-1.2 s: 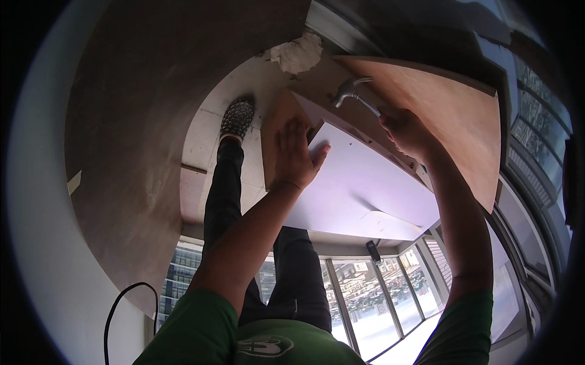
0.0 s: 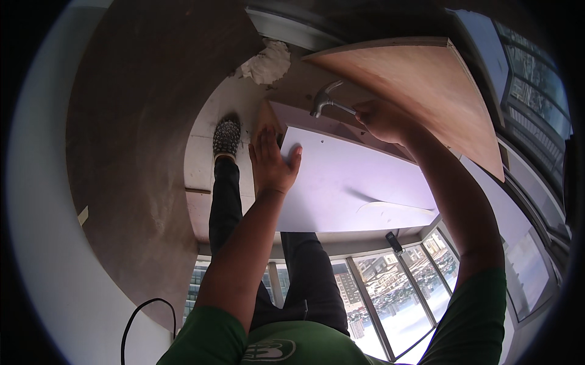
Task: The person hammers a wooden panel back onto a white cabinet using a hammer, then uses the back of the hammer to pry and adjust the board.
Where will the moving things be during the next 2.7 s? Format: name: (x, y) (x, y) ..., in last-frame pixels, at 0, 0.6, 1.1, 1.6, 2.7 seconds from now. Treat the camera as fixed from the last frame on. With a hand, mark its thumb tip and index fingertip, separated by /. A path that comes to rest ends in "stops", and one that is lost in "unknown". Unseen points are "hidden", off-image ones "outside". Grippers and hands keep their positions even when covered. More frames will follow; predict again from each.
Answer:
metal claw hammer: (340, 107) (364, 126) (376, 124) (364, 133) (337, 111)
right hand: (357, 121)/(355, 124) (380, 131)/(377, 135) (390, 140)/(388, 142) (383, 141)/(381, 140) (355, 136)/(348, 126)

